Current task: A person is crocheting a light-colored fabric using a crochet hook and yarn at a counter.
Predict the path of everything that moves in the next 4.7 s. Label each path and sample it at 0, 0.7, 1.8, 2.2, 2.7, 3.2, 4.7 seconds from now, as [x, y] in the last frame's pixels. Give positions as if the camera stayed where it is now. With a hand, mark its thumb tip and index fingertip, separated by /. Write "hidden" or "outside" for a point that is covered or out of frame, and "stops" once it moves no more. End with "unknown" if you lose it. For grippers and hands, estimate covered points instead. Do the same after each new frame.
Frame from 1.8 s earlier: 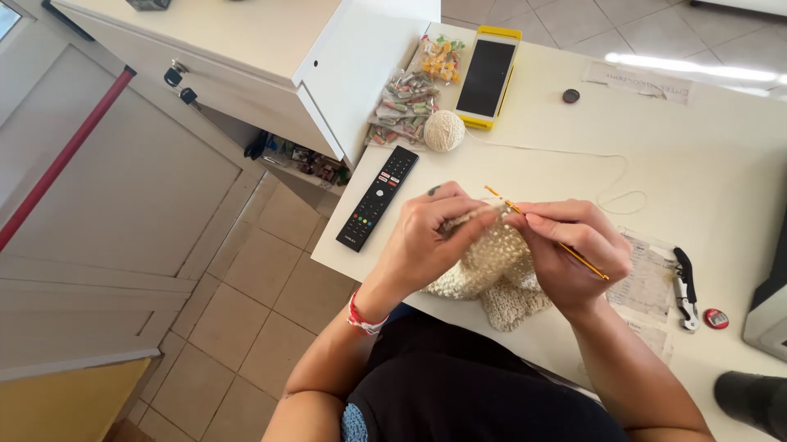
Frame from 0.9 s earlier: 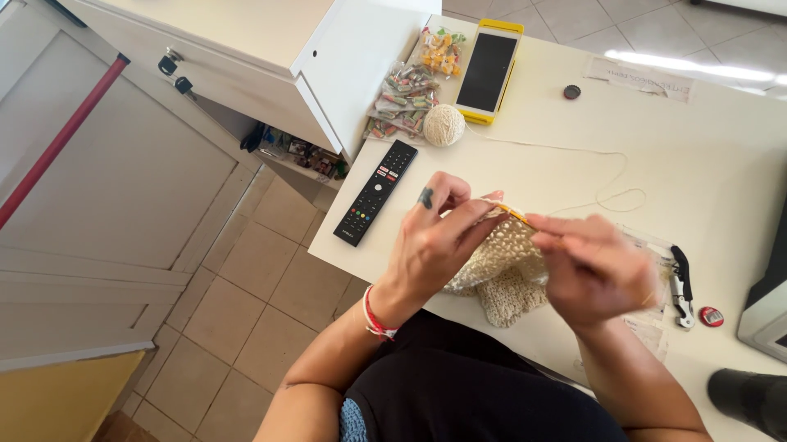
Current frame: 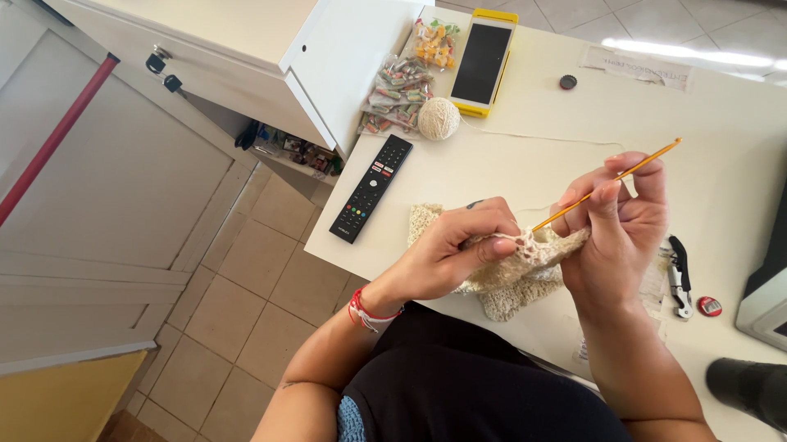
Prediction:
golden crochet hook: [603, 185] [590, 206] [568, 219] [555, 220] [582, 187] [578, 192] [561, 227]
cream crocheted fabric: [516, 264] [502, 258] [501, 255] [503, 256] [512, 265] [504, 254] [509, 267]
left hand: [510, 244]/[517, 256] [486, 223]/[486, 216] [483, 202]/[484, 181] [495, 218]/[506, 190] [497, 246]/[504, 259] [498, 217]/[490, 216] [503, 230]/[510, 208]
right hand: [610, 184]/[613, 170] [584, 198]/[598, 203] [557, 215]/[574, 213] [534, 219]/[566, 224] [593, 179]/[595, 161] [582, 186]/[603, 193] [544, 224]/[540, 234]

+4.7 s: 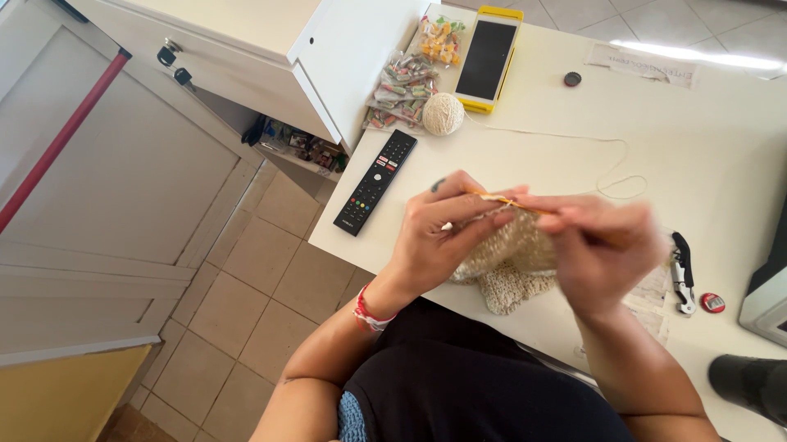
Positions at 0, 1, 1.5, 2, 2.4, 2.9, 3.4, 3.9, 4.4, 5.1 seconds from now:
golden crochet hook: [563, 215] [598, 182] [587, 235] [575, 198] [585, 179] [527, 219] [597, 173] [585, 179] [566, 239] [607, 186]
left hand: [505, 218]/[513, 196] [519, 222]/[502, 224] [512, 209]/[493, 205] [502, 206]/[508, 204] [501, 208]/[509, 203] [496, 187]/[492, 184] [508, 223]/[513, 225] [513, 215]/[502, 215] [506, 201]/[492, 201] [501, 207]/[505, 212]
right hand: [546, 212]/[542, 222] [612, 174]/[617, 180] [575, 231]/[587, 231] [572, 192]/[600, 198] [601, 162]/[610, 186] [517, 222]/[530, 221] [612, 161]/[610, 167] [602, 166]/[613, 176] [570, 226]/[556, 235] [625, 173]/[635, 184]

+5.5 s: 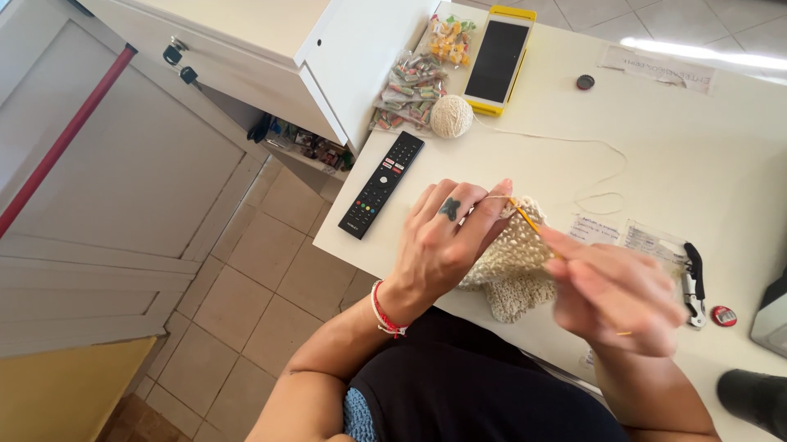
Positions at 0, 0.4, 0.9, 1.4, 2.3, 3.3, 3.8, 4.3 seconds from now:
golden crochet hook: [564, 263] [611, 218] [614, 187] [588, 186] [541, 175] [571, 194] [594, 183] [573, 223]
cream crocheted fabric: [514, 260] [534, 260] [537, 263] [526, 256] [503, 255] [501, 245] [514, 248] [509, 251]
left hand: [511, 212]/[507, 180] [525, 238]/[526, 224] [523, 235]/[527, 245] [512, 207]/[515, 202] [501, 203]/[493, 186] [487, 194]/[486, 197] [496, 209]/[503, 203] [504, 205]/[498, 185]
right hand: [563, 252]/[572, 262] [620, 216]/[637, 219] [634, 166]/[634, 172] [583, 191]/[573, 182] [531, 169]/[513, 164] [547, 183]/[563, 189] [587, 179]/[592, 184] [548, 213]/[576, 221]

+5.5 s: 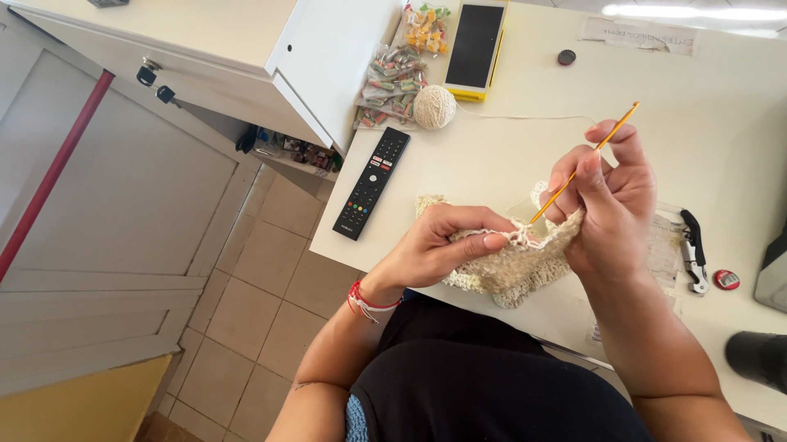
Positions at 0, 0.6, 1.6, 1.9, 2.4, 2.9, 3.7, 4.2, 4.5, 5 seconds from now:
golden crochet hook: [583, 165] [603, 195] [598, 174] [558, 237] [606, 191] [611, 176] [628, 201] [628, 216] [636, 211] [626, 224]
left hand: [501, 241]/[519, 236] [484, 212]/[494, 201] [500, 222]/[508, 211] [494, 201]/[488, 189] [510, 260]/[521, 249] [505, 251]/[518, 254] [503, 241]/[514, 242] [504, 239]/[522, 237] [505, 240]/[517, 231] [507, 238]/[521, 221]
right hand: [589, 157]/[591, 143] [585, 185]/[614, 191] [599, 170]/[613, 167] [542, 231]/[551, 228] [614, 194]/[619, 177] [625, 166]/[623, 154] [640, 199]/[650, 187] [637, 214]/[647, 203] [643, 206]/[661, 204] [624, 220]/[646, 216]

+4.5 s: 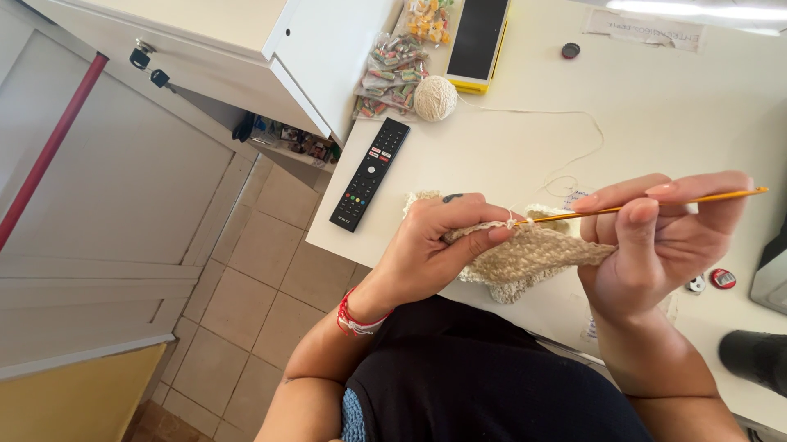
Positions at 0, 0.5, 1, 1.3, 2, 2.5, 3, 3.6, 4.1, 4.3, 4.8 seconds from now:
golden crochet hook: [639, 206] [629, 219] [592, 183] [607, 178] [601, 190] [535, 224] [587, 179] [568, 211] [613, 171] [604, 166] [616, 195]
cream crocheted fabric: [524, 257] [524, 255] [517, 265] [509, 265] [507, 245] [501, 247] [516, 243] [519, 251] [530, 254] [531, 251] [522, 247]
left hand: [505, 233]/[517, 224] [507, 231]/[522, 214] [505, 236]/[517, 253] [511, 241]/[517, 266] [486, 216]/[485, 216] [496, 219]/[497, 202] [489, 206]/[495, 191] [503, 224]/[516, 202] [511, 247]/[519, 248] [513, 245]/[515, 231] [492, 211]/[494, 204]
right hand: [648, 201]/[665, 199] [628, 215]/[649, 212] [606, 172]/[605, 169] [622, 169]/[615, 162] [604, 182]/[613, 186] [518, 230]/[540, 225] [595, 169]/[618, 173] [558, 206]/[599, 221] [626, 160]/[626, 146] [623, 150]/[623, 147] [624, 188]/[644, 184]

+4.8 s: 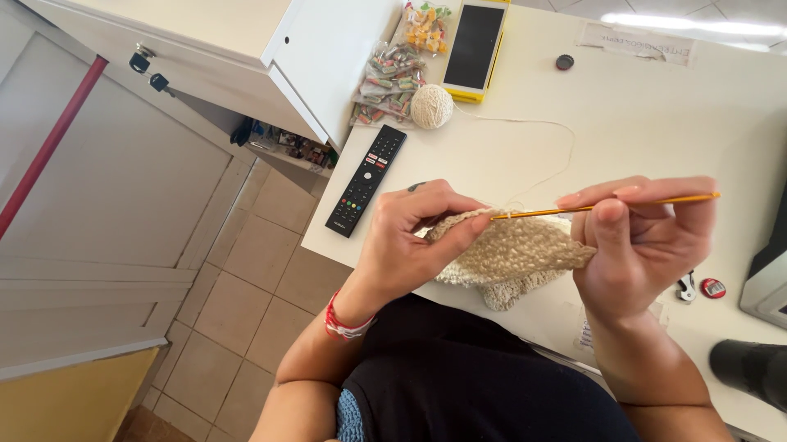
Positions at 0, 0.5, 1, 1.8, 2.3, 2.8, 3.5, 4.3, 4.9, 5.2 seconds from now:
golden crochet hook: [605, 206] [537, 234] [609, 187] [497, 169] [517, 124] [520, 95] [491, 134] [526, 114] [557, 104] [560, 101]
cream crocheted fabric: [514, 255] [502, 258] [516, 256] [438, 223] [418, 219] [451, 193] [452, 193] [451, 176] [464, 196] [471, 196]
left hand: [485, 219]/[487, 213] [500, 216]/[495, 207] [496, 216]/[510, 198] [425, 180]/[440, 183] [407, 164]/[412, 188] [436, 137]/[440, 136] [459, 124]/[456, 115] [446, 102]/[443, 73] [464, 153]/[471, 152] [464, 150]/[471, 148]
right hand: [613, 199]/[632, 195] [526, 239]/[551, 247] [629, 180]/[644, 172] [512, 169]/[532, 177] [543, 102]/[543, 107] [543, 74]/[551, 105] [482, 136]/[502, 145] [544, 116]/[535, 118] [581, 87]/[584, 93] [591, 75]/[584, 88]

